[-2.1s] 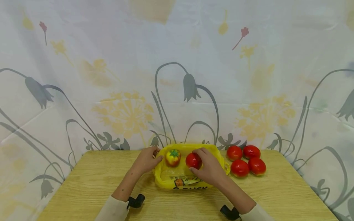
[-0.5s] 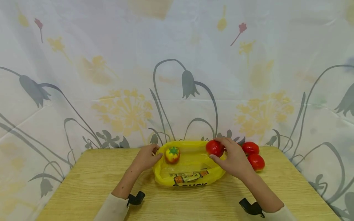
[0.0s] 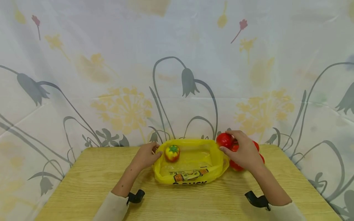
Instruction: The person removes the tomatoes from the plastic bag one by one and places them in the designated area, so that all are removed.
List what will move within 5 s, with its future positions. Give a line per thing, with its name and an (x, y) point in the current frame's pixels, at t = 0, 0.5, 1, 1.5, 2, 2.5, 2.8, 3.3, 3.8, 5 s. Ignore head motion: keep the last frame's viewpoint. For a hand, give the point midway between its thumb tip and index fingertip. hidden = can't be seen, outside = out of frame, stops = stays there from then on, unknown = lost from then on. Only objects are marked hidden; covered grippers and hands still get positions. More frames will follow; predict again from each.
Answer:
red tomato: (225, 141) (233, 138) (241, 136) (247, 136) (251, 137) (255, 138) (257, 138) (260, 139) (264, 140) (267, 147)
right hand: (224, 140) (233, 137) (240, 134) (246, 134) (250, 134) (254, 134) (256, 135) (258, 136) (262, 138) (266, 145)

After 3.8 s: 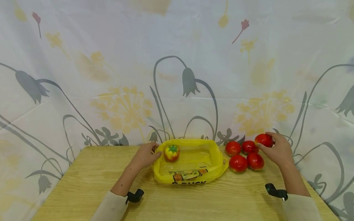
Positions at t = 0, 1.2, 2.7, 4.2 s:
red tomato: (263, 141) (267, 148) (267, 148) hidden
right hand: (262, 138) (265, 146) (268, 147) (252, 135)

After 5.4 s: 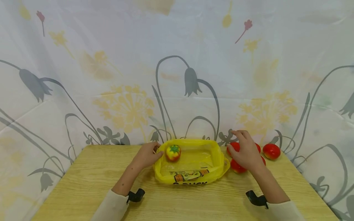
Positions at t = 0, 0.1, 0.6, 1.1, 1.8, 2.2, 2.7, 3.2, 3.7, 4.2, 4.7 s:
right hand: (230, 139) (228, 139) (216, 144) (206, 148) (190, 151) (184, 152) (179, 153) (175, 153) (173, 151) (173, 153) (172, 155)

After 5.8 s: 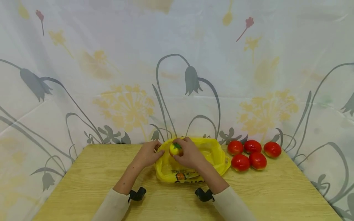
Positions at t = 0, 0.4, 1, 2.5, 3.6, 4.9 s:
yellow-red tomato with green stem: (176, 150) (177, 149) (182, 149) (197, 152) (217, 155) (239, 156)
right hand: (175, 150) (175, 148) (180, 148) (196, 152) (216, 155) (238, 156)

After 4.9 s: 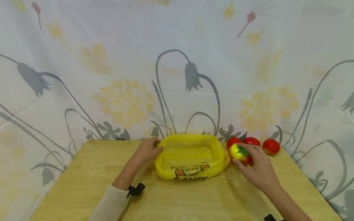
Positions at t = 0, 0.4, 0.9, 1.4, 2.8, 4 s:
yellow-red tomato with green stem: (238, 153) (246, 152) (254, 150) (265, 148) (278, 158) (277, 160)
right hand: (237, 153) (243, 151) (251, 148) (262, 146) (278, 153) (278, 156)

